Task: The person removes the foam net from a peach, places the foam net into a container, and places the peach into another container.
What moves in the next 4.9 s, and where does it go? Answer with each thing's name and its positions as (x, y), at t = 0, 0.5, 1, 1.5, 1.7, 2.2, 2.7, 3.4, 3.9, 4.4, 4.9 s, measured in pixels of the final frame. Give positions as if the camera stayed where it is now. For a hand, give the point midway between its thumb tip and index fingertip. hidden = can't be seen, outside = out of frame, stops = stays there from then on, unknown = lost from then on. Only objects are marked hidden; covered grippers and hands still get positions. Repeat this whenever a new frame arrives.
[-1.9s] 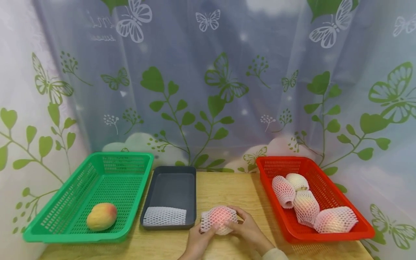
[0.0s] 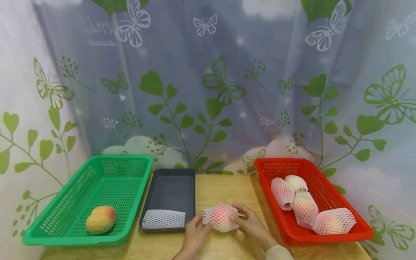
left hand: (209, 212) (203, 206) (194, 194) (177, 190) (172, 190) (169, 191) (182, 194) (211, 200) (215, 205) stops
right hand: (230, 206) (235, 201) (243, 192) (254, 189) (257, 190) (259, 190) (252, 192) (235, 199) (229, 204) (225, 207) (226, 206)

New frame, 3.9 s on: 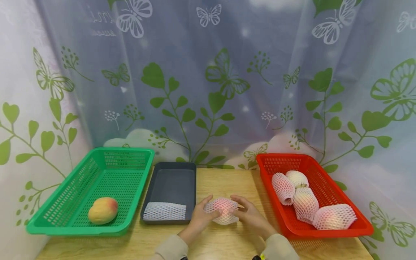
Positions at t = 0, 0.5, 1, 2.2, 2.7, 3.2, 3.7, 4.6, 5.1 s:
pink-red peach: (224, 211) (223, 210) (224, 207) (226, 202) (225, 202) (223, 204) (218, 205) (208, 201) (200, 200)
white foam net: (222, 210) (222, 210) (223, 207) (224, 202) (223, 202) (222, 204) (219, 205) (214, 202) (214, 200)
left hand: (216, 199) (217, 201) (218, 198) (204, 195) (208, 198) (209, 199) (209, 201) (202, 198) (197, 196)
right hand: (229, 199) (226, 201) (226, 200) (229, 194) (228, 194) (227, 196) (227, 198) (226, 192) (227, 190)

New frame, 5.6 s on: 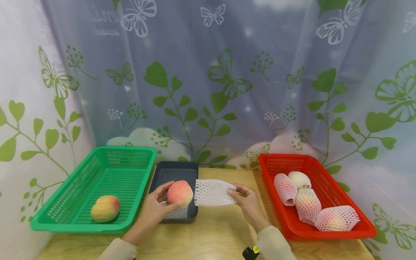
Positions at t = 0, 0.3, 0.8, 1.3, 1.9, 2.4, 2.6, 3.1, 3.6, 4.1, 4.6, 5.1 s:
pink-red peach: (180, 194) (160, 190) (130, 192) (117, 198) (118, 204) (117, 207) (118, 210) stops
white foam net: (214, 192) (209, 189) (198, 187) (183, 188) (169, 194) (167, 201) (166, 202) (167, 202) (167, 202) (168, 199) (170, 195) (170, 195)
left hand: (180, 189) (161, 185) (133, 185) (121, 192) (124, 200) (124, 203) (125, 204) (125, 203) (124, 201) (124, 197) (129, 188) (153, 180)
right hand: (228, 186) (223, 183) (211, 181) (198, 182) (184, 187) (182, 192) (182, 193) (182, 194) (182, 194) (182, 189) (184, 186) (199, 177)

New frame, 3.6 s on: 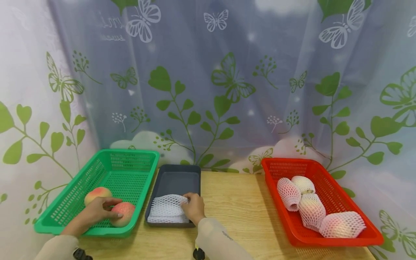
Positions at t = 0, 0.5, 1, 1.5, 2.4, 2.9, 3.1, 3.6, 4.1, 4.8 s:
left hand: (127, 204) (127, 200) (131, 191) (156, 183) (198, 186) (219, 194) (229, 196) (252, 203) (269, 207) (282, 211)
right hand: (184, 197) (184, 192) (187, 189) (201, 181) (246, 179) (271, 182) (285, 185) (313, 194) (326, 201) (321, 211)

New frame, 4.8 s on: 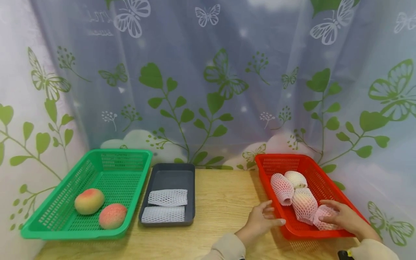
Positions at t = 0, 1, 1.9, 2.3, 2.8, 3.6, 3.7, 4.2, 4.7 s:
peach wrapped in foam net: (332, 217) (331, 219) (327, 218) (325, 218) (325, 216) (317, 197) (313, 195) (297, 193) (275, 193)
left hand: (276, 206) (278, 209) (279, 210) (279, 210) (279, 210) (279, 211) (279, 212) (271, 196) (258, 188)
right hand: (313, 205) (313, 208) (312, 205) (311, 209) (313, 207) (309, 186) (306, 185) (292, 183) (273, 183)

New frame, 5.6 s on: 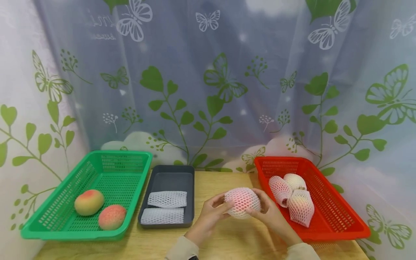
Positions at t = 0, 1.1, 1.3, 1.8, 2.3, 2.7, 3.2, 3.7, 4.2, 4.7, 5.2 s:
peach wrapped in foam net: (242, 202) (226, 214) stops
left hand: (231, 194) (214, 203) (212, 203) (212, 203) (212, 203) (212, 201) (210, 194) (197, 185) (183, 185) (178, 185) (185, 185)
right hand: (246, 195) (228, 205) (227, 204) (227, 204) (228, 205) (230, 203) (235, 196) (245, 190) (253, 191) (256, 191) (250, 191)

